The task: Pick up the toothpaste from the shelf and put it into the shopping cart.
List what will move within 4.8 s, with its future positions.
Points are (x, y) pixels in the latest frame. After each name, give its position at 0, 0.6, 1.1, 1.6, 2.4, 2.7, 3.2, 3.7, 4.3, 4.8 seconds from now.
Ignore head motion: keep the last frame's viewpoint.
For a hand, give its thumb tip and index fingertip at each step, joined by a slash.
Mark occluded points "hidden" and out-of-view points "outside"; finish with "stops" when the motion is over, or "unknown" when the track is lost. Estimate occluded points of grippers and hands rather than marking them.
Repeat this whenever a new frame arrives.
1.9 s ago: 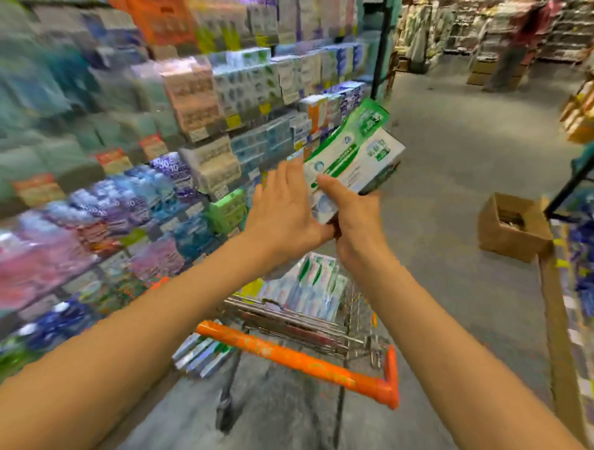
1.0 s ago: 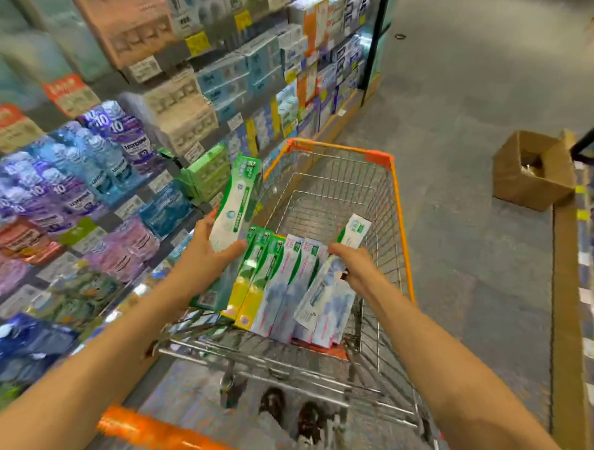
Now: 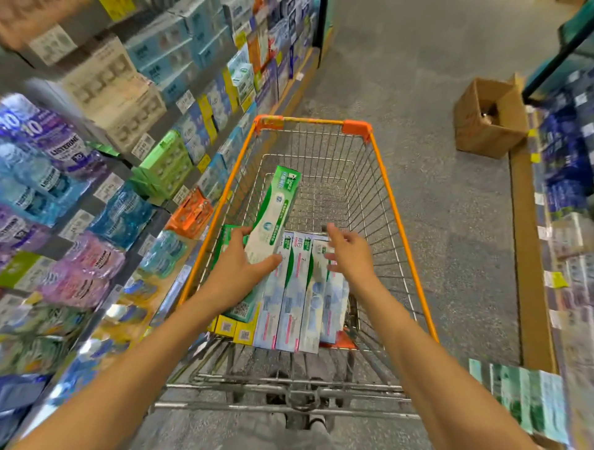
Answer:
green and white mint toothpaste box: (265, 239) (354, 282) (335, 295) stops
white and teal Darlie toothpaste box: hidden hidden hidden hidden (492, 396) (492, 396) (492, 396) (478, 388) (566, 373) outside
left hand: (278, 251)/(257, 227) (324, 285)/(311, 257) (309, 302)/(304, 284) (361, 279)/(354, 255) outside outside (563, 406)/(566, 394) (469, 380)/(486, 385) (546, 364)/(554, 352) outside
right hand: (325, 224)/(333, 233) (336, 279)/(347, 272) (318, 298)/(330, 295) (429, 297)/(453, 273) outside outside outside (476, 410)/(490, 407) (577, 401)/(582, 393) outside

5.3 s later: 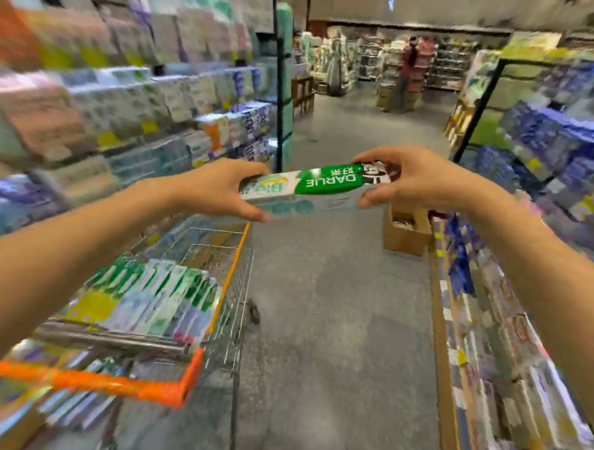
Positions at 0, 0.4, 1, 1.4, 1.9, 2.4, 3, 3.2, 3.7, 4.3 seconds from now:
white and teal Darlie toothpaste box: (316, 188) (67, 199) (71, 229) (73, 259) (75, 266) (54, 268) hidden hidden hidden hidden
left hand: (272, 219)/(270, 190) (67, 230)/(79, 223) (86, 260)/(93, 252) (82, 290)/(74, 295) (66, 299)/(70, 295) (145, 252)/(137, 247) (431, 433)/(423, 404) outside outside/(479, 436) outside
right hand: (358, 204)/(348, 166) (108, 157)/(134, 144) (69, 239)/(93, 248) (61, 275)/(79, 282) (82, 288)/(82, 289) (172, 248)/(186, 238) outside outside outside outside

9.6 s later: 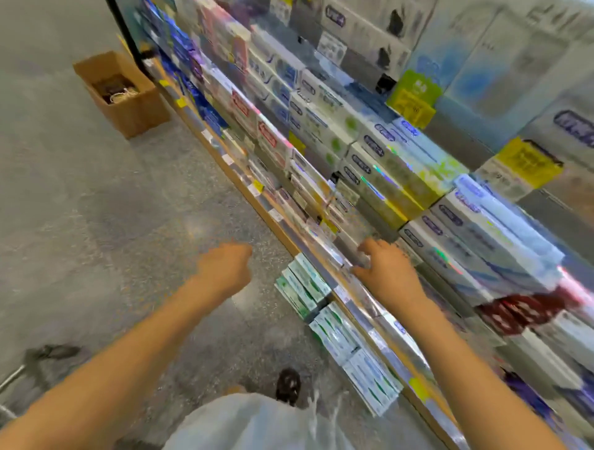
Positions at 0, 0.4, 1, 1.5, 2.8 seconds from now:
white and teal Darlie toothpaste box: (313, 275) (313, 275) (311, 272) (307, 277) (300, 281)
left hand: (242, 268)/(244, 257) (290, 275)/(290, 258) (307, 277)/(309, 264) (310, 282)/(309, 257) (305, 296)/(307, 288)
right hand: (350, 265)/(357, 244) (342, 283)/(350, 277) (312, 279)/(319, 281) (305, 278)/(306, 271) (316, 283)/(308, 280)

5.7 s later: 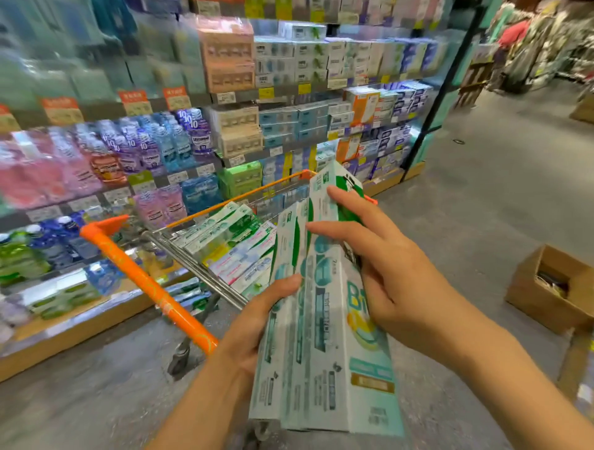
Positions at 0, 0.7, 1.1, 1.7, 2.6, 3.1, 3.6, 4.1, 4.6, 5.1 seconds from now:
white and teal Darlie toothpaste box: (342, 302) (185, 151) (246, 208) (231, 227) (227, 233) stops
white and teal Darlie toothpaste box: (299, 311) (164, 153) (172, 144) (185, 157) (247, 227) (236, 237) stops
white and teal Darlie toothpaste box: (277, 314) (139, 146) (148, 131) (164, 147) (198, 180) (193, 188) (229, 189) (244, 235) stops
left hand: (312, 276)/(315, 285) (159, 143)/(197, 153) (152, 134)/(184, 154) (184, 151)/(193, 165) (213, 171)/(219, 183) (210, 184)/(211, 190) (237, 180)/(251, 190) (229, 184)/(239, 206) (204, 178)/(223, 197) (307, 226)/(319, 252)
right hand: (353, 259)/(304, 224) (160, 115)/(200, 121) (238, 195)/(242, 205) (223, 225)/(225, 238) (235, 222)/(248, 232) (224, 238)/(229, 244) (224, 187)/(226, 188) (241, 235)/(246, 242) (234, 233)/(253, 247) (318, 317)/(377, 335)

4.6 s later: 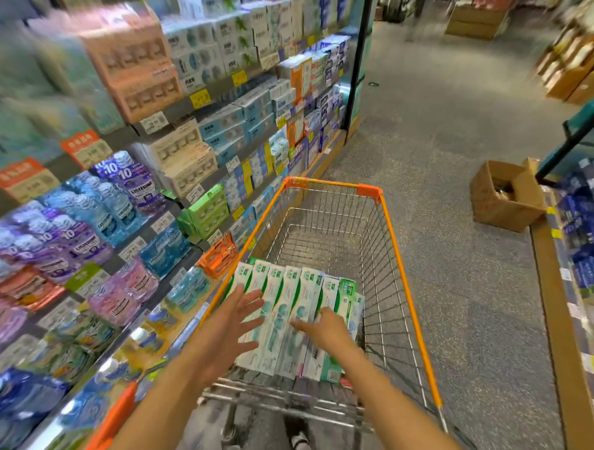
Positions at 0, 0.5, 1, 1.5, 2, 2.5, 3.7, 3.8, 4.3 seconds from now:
left hand: (244, 285)/(266, 288) (490, 328)/(513, 353) outside outside outside outside outside outside outside
right hand: (291, 320)/(314, 320) outside outside outside outside outside outside outside outside

